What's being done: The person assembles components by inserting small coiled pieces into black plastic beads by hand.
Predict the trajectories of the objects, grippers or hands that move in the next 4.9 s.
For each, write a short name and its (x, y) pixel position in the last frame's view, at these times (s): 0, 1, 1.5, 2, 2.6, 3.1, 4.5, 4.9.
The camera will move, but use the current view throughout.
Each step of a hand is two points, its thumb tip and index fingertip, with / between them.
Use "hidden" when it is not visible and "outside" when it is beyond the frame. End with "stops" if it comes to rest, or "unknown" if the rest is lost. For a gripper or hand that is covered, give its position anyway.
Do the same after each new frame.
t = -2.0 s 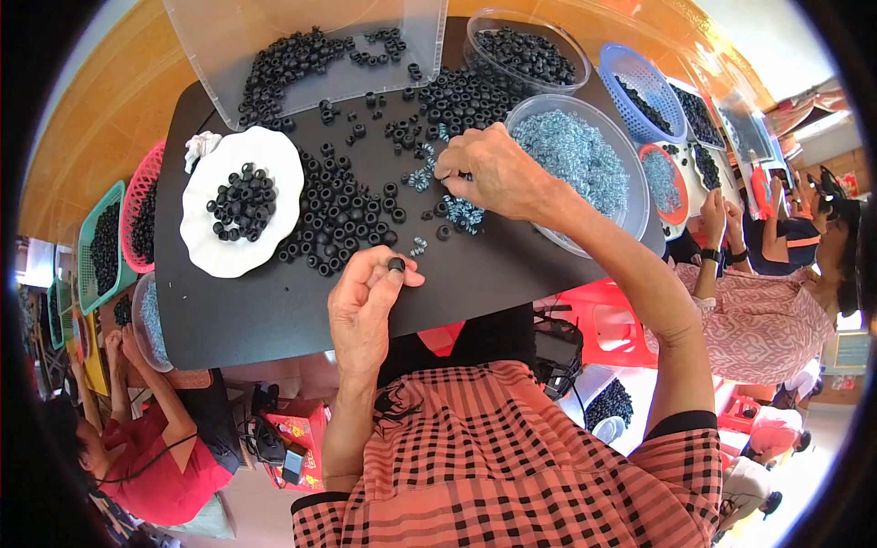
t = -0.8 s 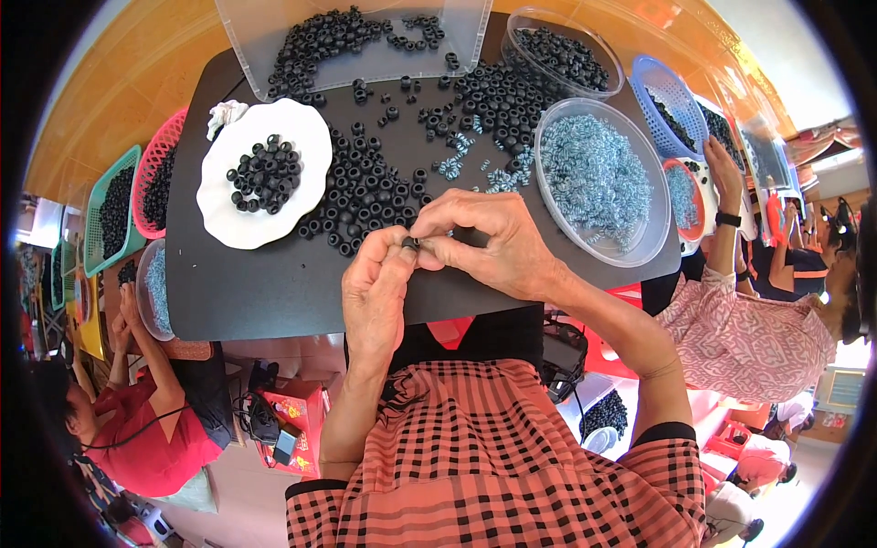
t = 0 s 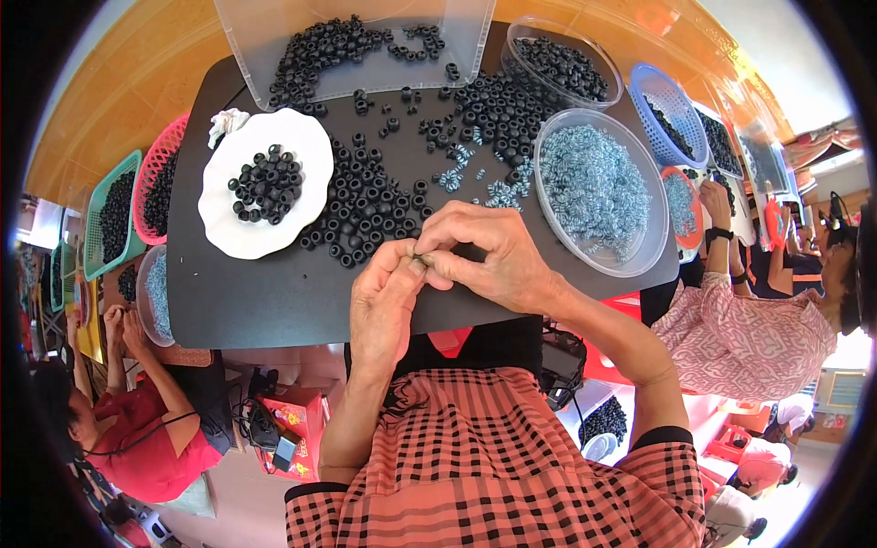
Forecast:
black plastic bead: (417, 258) (411, 255) (410, 252) (416, 255) (416, 253) (420, 247) (429, 247) (433, 246)
left hand: (416, 260)/(432, 246) (406, 263)/(419, 245) (405, 255)/(415, 239) (408, 260)/(418, 244) (413, 261)/(418, 245) (413, 253)/(423, 235) (419, 254)/(432, 236) (419, 256)/(434, 239)
right hand: (435, 255)/(427, 249) (410, 158)/(396, 147) (429, 250)/(413, 243) (436, 257)/(424, 246) (435, 254)/(421, 241) (431, 259)/(418, 229) (429, 259)/(430, 225) (431, 258)/(429, 224)

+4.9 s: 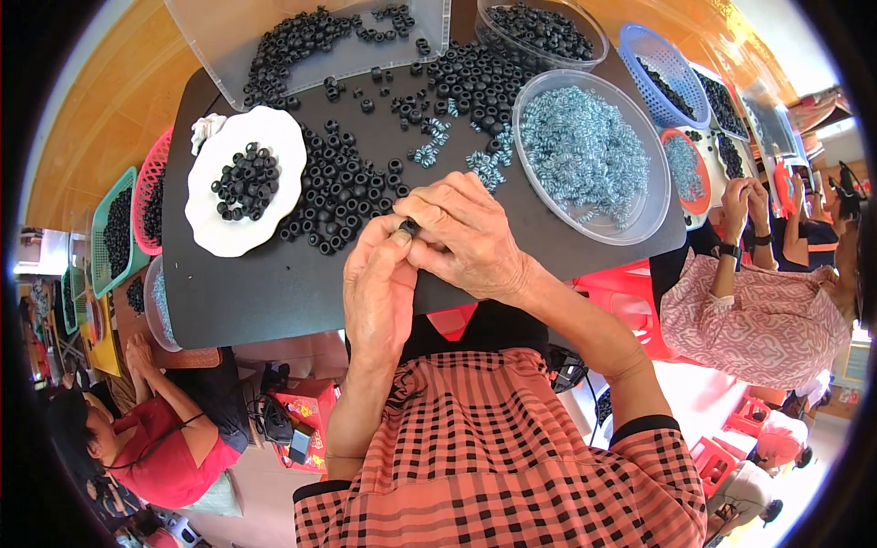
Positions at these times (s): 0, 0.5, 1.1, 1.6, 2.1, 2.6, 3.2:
left hand: (395, 238)/(411, 219) (398, 229)/(417, 208) (393, 221)/(421, 208) (369, 239)/(407, 236) (383, 241)/(416, 243) (391, 241)/(421, 242) (400, 236)/(420, 238)
right hand: (411, 239)/(401, 203) (408, 234)/(401, 209) (417, 229)/(408, 205) (513, 58)/(518, 55) (458, 75)/(450, 70) (415, 115)/(402, 115) (399, 149)/(386, 130)

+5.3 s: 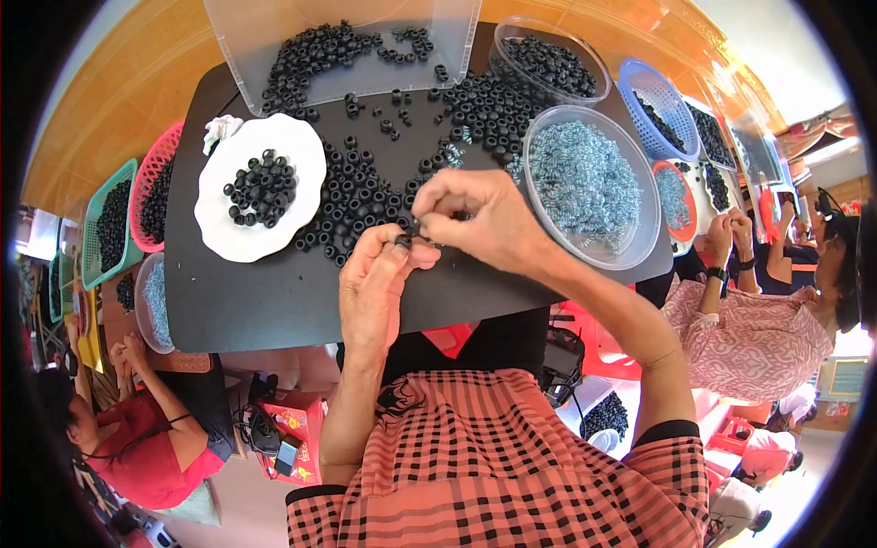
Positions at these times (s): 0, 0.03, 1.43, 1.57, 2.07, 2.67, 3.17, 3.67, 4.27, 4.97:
small black plastic plunger: hidden hidden hidden hidden (403, 148) (405, 236) (407, 239) hidden hidden hidden
right hand: (430, 225)/(424, 217) (428, 229)/(421, 221) (410, 143)/(401, 137) (415, 142)/(403, 133) (418, 153)/(409, 143) (420, 241)/(410, 235) (416, 239)/(404, 236) (419, 242)/(403, 237) (413, 255)/(398, 228) (409, 257)/(406, 229)

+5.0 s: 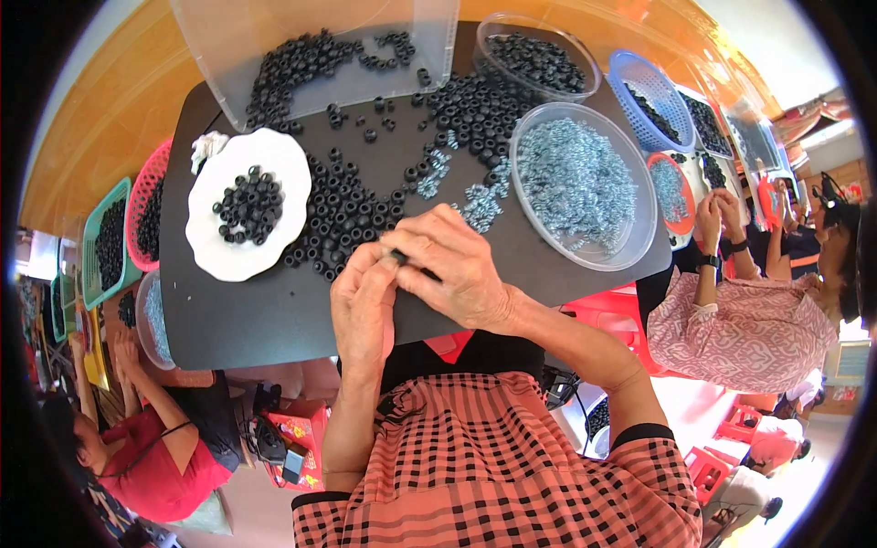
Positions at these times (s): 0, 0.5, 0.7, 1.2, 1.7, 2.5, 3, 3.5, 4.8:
black plastic bead: hidden hidden hidden (384, 133) (380, 251) (397, 262) (391, 252) (402, 256) (406, 259)
left hand: (381, 258)/(396, 246) (386, 251)/(402, 249) (390, 258)/(404, 252) (393, 257)/(408, 254) (365, 251)/(378, 227) (392, 267)/(401, 250) (379, 257)/(396, 238) (401, 266)/(399, 239) (395, 261)/(412, 246)
right hand: (399, 268)/(393, 241) (533, 61)/(537, 50) (447, 86)/(440, 74) (391, 141)/(375, 126) (393, 261)/(365, 240) (448, 157)/(441, 152) (421, 206)/(408, 202) (425, 256)/(409, 241) (416, 268)/(405, 248)

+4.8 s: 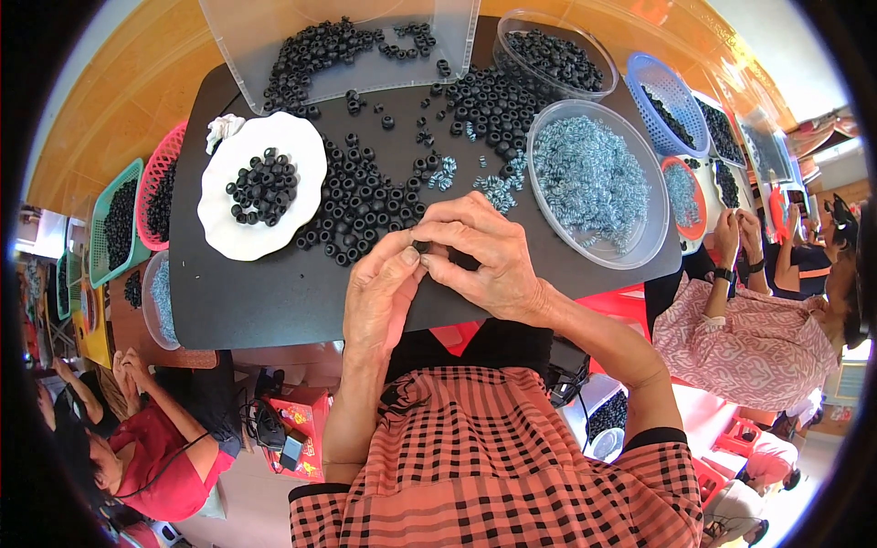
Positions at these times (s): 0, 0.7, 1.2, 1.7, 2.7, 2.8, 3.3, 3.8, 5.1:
black plastic bead: (419, 247) (421, 250) (426, 253) (423, 252) (381, 253) (383, 252) (392, 250) (407, 255) (408, 259)
left hand: (408, 248)/(425, 234) (411, 254)/(427, 242) (419, 259)/(431, 245) (414, 257)/(427, 243) (375, 259)/(386, 246) (374, 259)/(383, 247) (385, 256)/(393, 242) (400, 253)/(411, 244) (409, 259)/(412, 245)
right hand: (428, 256)/(419, 235) (438, 225)/(426, 207) (437, 129)/(430, 124) (477, 172)/(477, 164) (432, 241)/(425, 235) (431, 244)/(425, 240) (441, 211)/(429, 204) (427, 258)/(410, 246) (425, 254)/(413, 249)

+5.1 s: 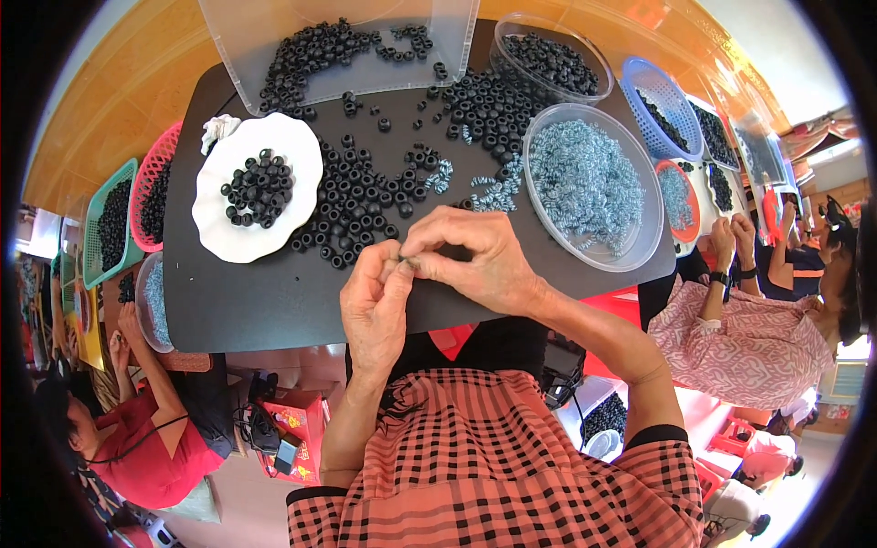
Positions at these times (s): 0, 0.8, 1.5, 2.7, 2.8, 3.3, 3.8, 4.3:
small black plastic plunger: hidden hidden hidden (385, 126) (393, 156) (417, 252) stops
right hand: (420, 257)/(408, 252) (394, 136)/(380, 126) (419, 144)/(405, 145) (393, 135)/(378, 126) (399, 162)/(387, 150) (427, 253)/(413, 247) (436, 249)/(419, 243) (434, 254)/(422, 246)

